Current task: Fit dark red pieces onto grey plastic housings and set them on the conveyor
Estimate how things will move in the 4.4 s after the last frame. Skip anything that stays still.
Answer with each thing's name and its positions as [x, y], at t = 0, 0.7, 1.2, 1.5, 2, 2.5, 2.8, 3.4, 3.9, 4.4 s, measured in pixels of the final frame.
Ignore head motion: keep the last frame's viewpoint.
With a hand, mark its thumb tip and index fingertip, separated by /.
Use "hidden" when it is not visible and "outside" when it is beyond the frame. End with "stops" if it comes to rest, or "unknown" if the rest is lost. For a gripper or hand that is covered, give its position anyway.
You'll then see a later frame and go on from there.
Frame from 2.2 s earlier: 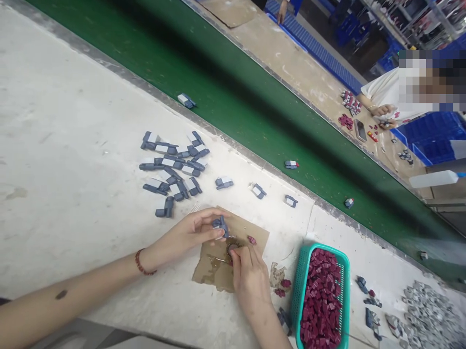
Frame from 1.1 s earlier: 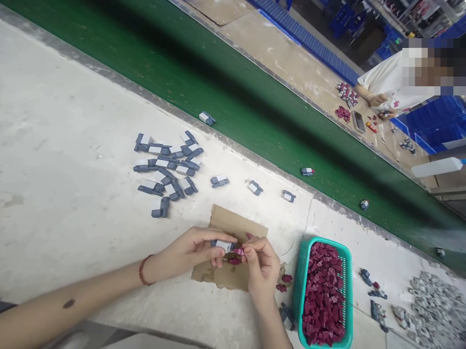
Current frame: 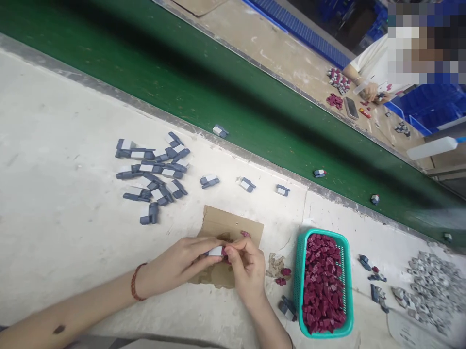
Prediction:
grey plastic housing: [216, 252] [210, 126] [233, 140] stops
dark red piece: [225, 253] [218, 127] [242, 141] stops
grey plastic housing: [220, 131] [220, 131] [256, 149] [254, 164] [222, 226] [208, 233] [206, 229] [205, 226] [208, 233] [216, 239]
dark red piece: hidden hidden hidden [317, 264] [306, 271] [248, 249] [238, 247] [222, 245] [225, 245] [234, 247]
left hand: [220, 255]/[227, 259] [200, 126]/[201, 120] [255, 151]/[258, 148] [254, 156]/[256, 163] [226, 224]/[228, 226] [216, 236]/[220, 234] [215, 231]/[220, 232] [214, 236]/[214, 221] [217, 232]/[220, 235] [216, 242]/[228, 236]
right hand: [227, 245]/[224, 256] [317, 264]/[311, 260] [323, 267]/[311, 255] [320, 265]/[311, 254] [304, 274]/[301, 262] [246, 251]/[249, 241] [239, 242]/[239, 241] [227, 244]/[224, 257] [227, 245]/[223, 261] [241, 239]/[241, 250]

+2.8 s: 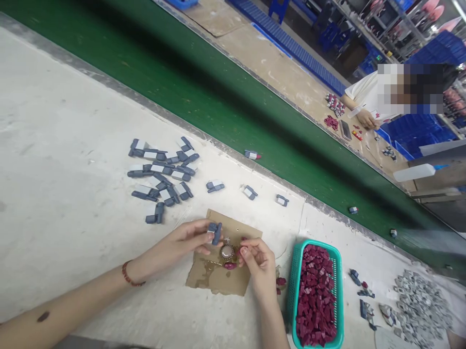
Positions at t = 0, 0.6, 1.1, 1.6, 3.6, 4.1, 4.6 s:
grey plastic housing: [215, 233] [214, 229] [217, 237] [222, 243] [286, 168] [342, 209] [342, 209]
dark red piece: [242, 252] [226, 250] [228, 250] [238, 252] [303, 175] [354, 217] [354, 217]
glue bottle with blue nozzle: hidden hidden hidden hidden outside outside [259, 318]
left hand: [222, 235]/[224, 236] [220, 240]/[219, 225] [223, 236]/[224, 240] [220, 246]/[230, 241] [270, 162]/[267, 156] [217, 153]/[220, 150] [122, 132]/[137, 137]
right hand: [242, 247]/[240, 247] [230, 249]/[224, 262] [229, 250]/[223, 266] [245, 244]/[242, 256] outside unknown

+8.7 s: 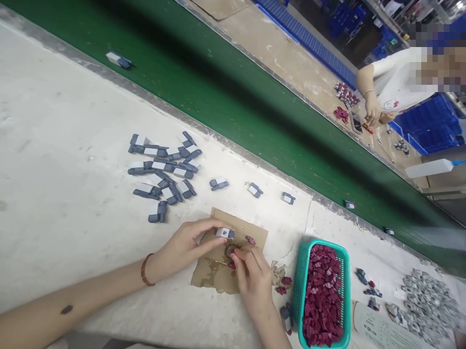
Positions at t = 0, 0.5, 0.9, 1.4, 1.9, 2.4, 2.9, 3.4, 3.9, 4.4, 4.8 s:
grey plastic housing: [225, 233] [223, 236] [220, 242] [218, 244] [236, 268] [281, 187] [294, 161] stops
dark red piece: [233, 252] [239, 242] [235, 243] [225, 245] [257, 275] [288, 188] [301, 163] stops
grey plastic housing: [119, 60] [119, 60] [119, 60] [119, 60] [119, 60] [119, 60] [207, 114] [221, 146] [216, 240] [217, 245] [216, 249]
dark red piece: hidden hidden hidden hidden hidden hidden [339, 275] [265, 257] [233, 255] [244, 254] [235, 256]
left hand: [224, 236]/[230, 233] [224, 239]/[231, 238] [226, 243]/[233, 242] [223, 246]/[231, 246] [217, 267]/[230, 263] [260, 176]/[255, 170] [239, 133]/[239, 123] [220, 142]/[224, 153] [222, 245]/[223, 237] [222, 251]/[227, 235] [219, 246]/[228, 249]
right hand: [237, 257]/[228, 256] [247, 242]/[241, 245] [249, 240]/[245, 247] [235, 244]/[231, 251] [237, 266]/[231, 269] [335, 269]/[326, 265] [341, 277]/[334, 278] [272, 262]/[267, 266] [238, 259]/[232, 265] [248, 255]/[244, 261] [244, 256]/[240, 258]

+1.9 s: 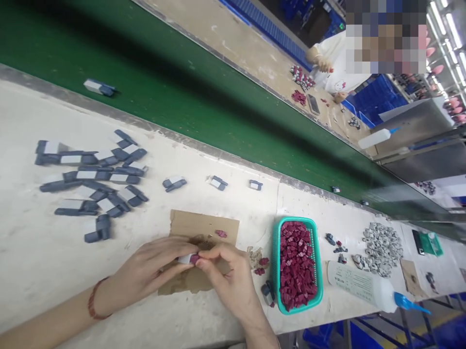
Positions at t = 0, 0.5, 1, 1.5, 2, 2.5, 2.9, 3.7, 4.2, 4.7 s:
grey plastic housing: [185, 259] [209, 164] [315, 177] stops
dark red piece: [194, 259] [225, 167] [232, 138] stops
grey plastic housing: [100, 88] [100, 88] [138, 102] [160, 137] [165, 236] [158, 242] [150, 247] [159, 257] [175, 273] [169, 213]
dark red piece: hidden hidden [310, 243] [230, 248] [182, 251] [196, 246] [169, 251] [165, 256] [181, 273] [186, 219]
left hand: [183, 264]/[197, 257] [212, 163]/[210, 158] [186, 121]/[186, 110] [157, 132]/[170, 145] [180, 241]/[184, 233] [177, 247]/[187, 231] [170, 242]/[189, 243] [178, 257]/[195, 249] [187, 275]/[195, 279] [175, 212]/[180, 208]
right hand: [198, 257]/[193, 262] [303, 236]/[296, 235] [306, 242]/[303, 243] [239, 244]/[236, 249] [202, 251]/[200, 258] [214, 244]/[211, 251] [202, 246]/[200, 248] [194, 250]/[188, 253] [187, 270]/[182, 276] [291, 233]/[282, 225]

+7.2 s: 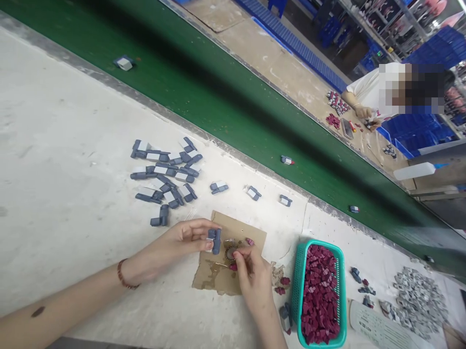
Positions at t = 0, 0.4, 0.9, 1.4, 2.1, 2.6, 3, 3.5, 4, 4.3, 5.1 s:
grey plastic housing: [213, 240] [209, 240] [217, 242] [218, 250] [217, 257] [218, 272] [243, 212] [268, 154] [278, 162] stops
dark red piece: [235, 252] [231, 251] [243, 251] [241, 255] [224, 257] [226, 274] [250, 215] [274, 156] [284, 163] stops
grey plastic housing: [125, 63] [125, 63] [125, 63] [125, 63] [125, 63] [125, 63] [125, 63] [125, 63] [240, 135] [236, 192] [227, 235]
dark red piece: hidden hidden hidden hidden hidden hidden hidden [319, 255] [268, 260] [238, 257] [245, 252]
left hand: [218, 244]/[218, 231] [219, 253]/[218, 241] [223, 253]/[226, 240] [219, 250]/[228, 257] [220, 259]/[220, 271] [224, 276]/[206, 289] unknown
right hand: [238, 252]/[232, 260] [236, 252]/[230, 265] [246, 250]/[243, 259] [251, 251]/[246, 261] [228, 253]/[224, 265] [230, 270]/[221, 284] [295, 263]/[284, 264] [325, 260]/[317, 254] [276, 261]/[270, 263] [245, 257]/[235, 263] [249, 252]/[240, 256]

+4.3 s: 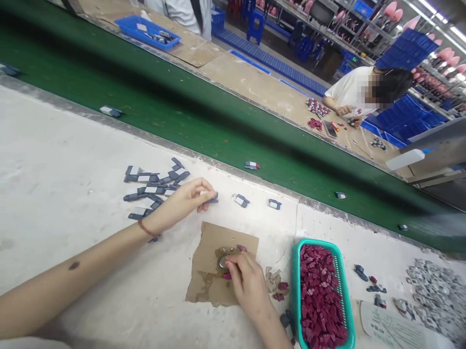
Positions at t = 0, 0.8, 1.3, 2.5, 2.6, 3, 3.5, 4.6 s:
grey plastic housing: [205, 194] [203, 235] [204, 247] [197, 258] [194, 261] [191, 266] [205, 215] [260, 175]
dark red piece: [226, 262] [235, 257] [231, 259] [205, 259] [198, 263] [195, 269] [214, 216] [266, 179]
grey plastic housing: [111, 111] [111, 111] [111, 111] [111, 111] [111, 111] [111, 111] [111, 111] [218, 156]
left hand: [220, 191]/[214, 192] [209, 237]/[214, 241] [211, 252]/[215, 251] [206, 257]/[205, 261] [201, 256]/[201, 263] [202, 262]/[201, 270] [212, 218]/[206, 217] [221, 149]/[221, 157]
right hand: [232, 260]/[223, 267] [237, 255]/[229, 261] [236, 253]/[232, 256] [208, 257]/[203, 261] [202, 261]/[199, 264] [196, 265]/[189, 272] [306, 267]/[300, 258] [288, 262]/[281, 257]

